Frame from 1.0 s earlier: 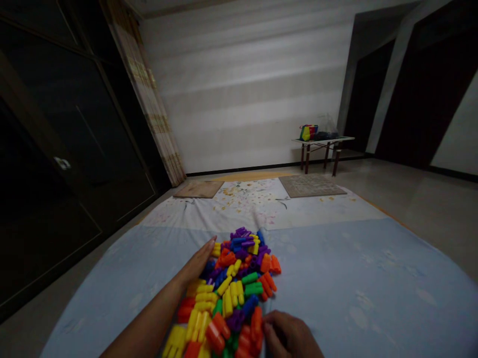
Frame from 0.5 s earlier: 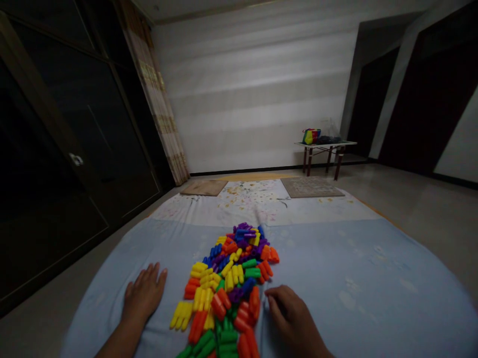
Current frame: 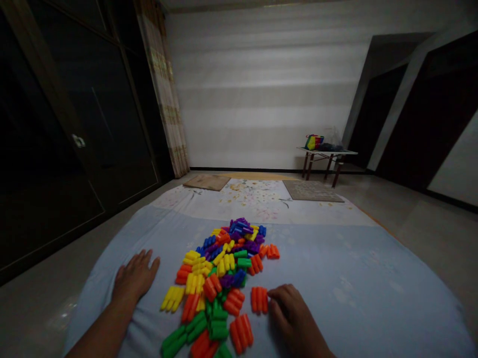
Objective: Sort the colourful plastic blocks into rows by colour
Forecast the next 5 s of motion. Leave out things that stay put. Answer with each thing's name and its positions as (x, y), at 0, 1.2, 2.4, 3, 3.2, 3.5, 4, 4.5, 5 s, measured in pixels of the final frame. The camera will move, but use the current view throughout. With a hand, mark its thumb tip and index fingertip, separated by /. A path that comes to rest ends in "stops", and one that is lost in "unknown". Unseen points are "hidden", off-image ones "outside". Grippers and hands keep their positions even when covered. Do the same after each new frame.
pile of colourful plastic blocks: (223, 281) (241, 277) (246, 274) (247, 274) (243, 275) (236, 274) (243, 275) (239, 275) (238, 274)
left hand: (156, 260)/(150, 251) (171, 263)/(158, 257) (188, 262)/(187, 248) (191, 267)/(191, 253) (191, 266)/(191, 253) (190, 267)/(192, 254) (189, 267)/(193, 254) (190, 263)/(192, 252) (188, 259)/(191, 254)
right hand: (274, 300)/(268, 301) (211, 278)/(215, 264) (229, 225)/(233, 217) (223, 244)/(227, 237) (213, 237)/(220, 232) (197, 252)/(203, 236) (242, 225)/(245, 227) (267, 237)/(267, 232) (236, 331)/(232, 286)

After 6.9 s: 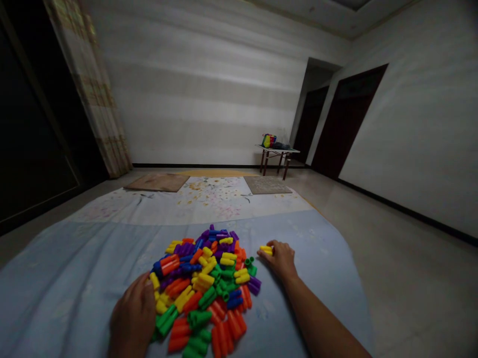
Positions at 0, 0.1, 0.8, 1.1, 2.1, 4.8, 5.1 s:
yellow plastic block: (266, 251) (264, 251) (264, 253) (265, 252) (268, 257) (252, 221) (252, 221)
left hand: (148, 284)/(150, 274) (150, 284)/(151, 273) (154, 287)/(155, 272) (148, 289)/(147, 275) (124, 279)/(134, 272) (133, 281)/(145, 271) unknown
right hand: (261, 249)/(268, 247) (266, 245)/(270, 247) (268, 245)/(269, 244) (269, 245)/(268, 242) (271, 263)/(263, 246) (264, 242)/(263, 238) (265, 246)/(265, 238)

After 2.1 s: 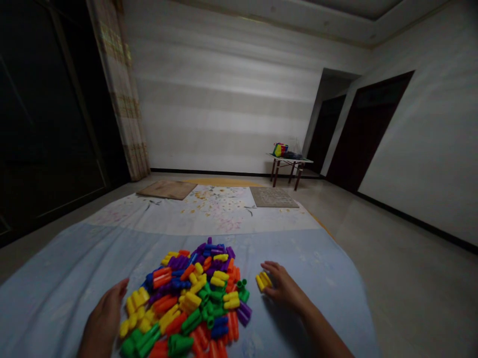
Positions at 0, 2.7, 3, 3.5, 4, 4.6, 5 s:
yellow plastic block: (264, 281) (252, 238) stops
purple plastic block: hidden (259, 266) (261, 264) (282, 239) stops
left hand: (118, 290)/(129, 283) (126, 292)/(139, 282) unknown
right hand: (267, 290)/(260, 268) (262, 264)/(262, 258) (263, 267)/(264, 258) (282, 240)/(285, 238) (252, 242)/(255, 235) (243, 266)/(237, 256) (230, 283)/(228, 280)

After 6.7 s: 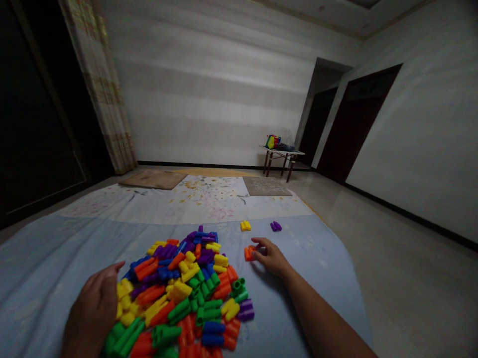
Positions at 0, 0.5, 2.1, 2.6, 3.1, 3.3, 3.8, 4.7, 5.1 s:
yellow plastic block: hidden hidden (267, 245) (266, 239) (254, 225) (248, 226) stops
left hand: (115, 275)/(125, 266) (133, 273)/(140, 265) unknown
right hand: (254, 253)/(251, 241) (253, 253)/(251, 245) (268, 231)/(267, 234) (265, 243)/(266, 235) (256, 230)/(253, 220) (250, 231)/(248, 221) (252, 232)/(252, 223) (242, 253)/(241, 248) (212, 283)/(207, 267)

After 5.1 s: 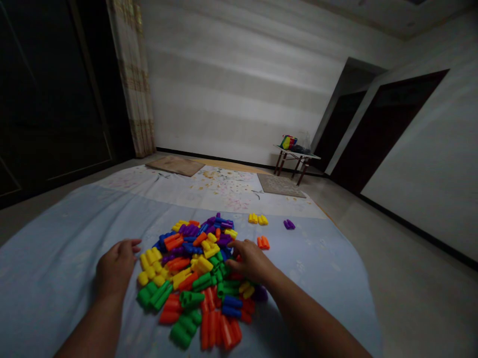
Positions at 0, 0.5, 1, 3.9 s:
blue plastic block: hidden (230, 251) (222, 256) (220, 268)
left hand: (132, 243)/(139, 242) (147, 238)/(153, 235) (219, 265)/(220, 252) (145, 242)/(146, 241)
right hand: (230, 263)/(226, 248) (238, 251)/(237, 238) (231, 259)/(228, 243) (259, 267)/(253, 263)

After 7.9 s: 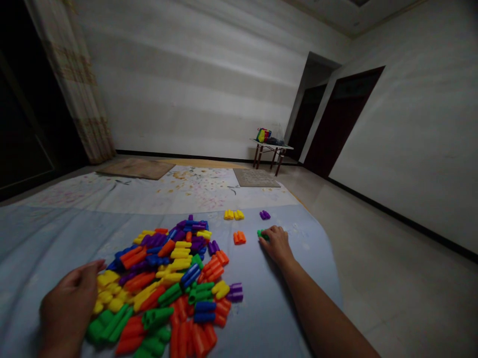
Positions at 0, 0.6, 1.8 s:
orange plastic block: (221, 258) (221, 258) (249, 255)
right hand: (262, 238)/(262, 235) (238, 262)/(228, 250) (249, 263)/(247, 250)

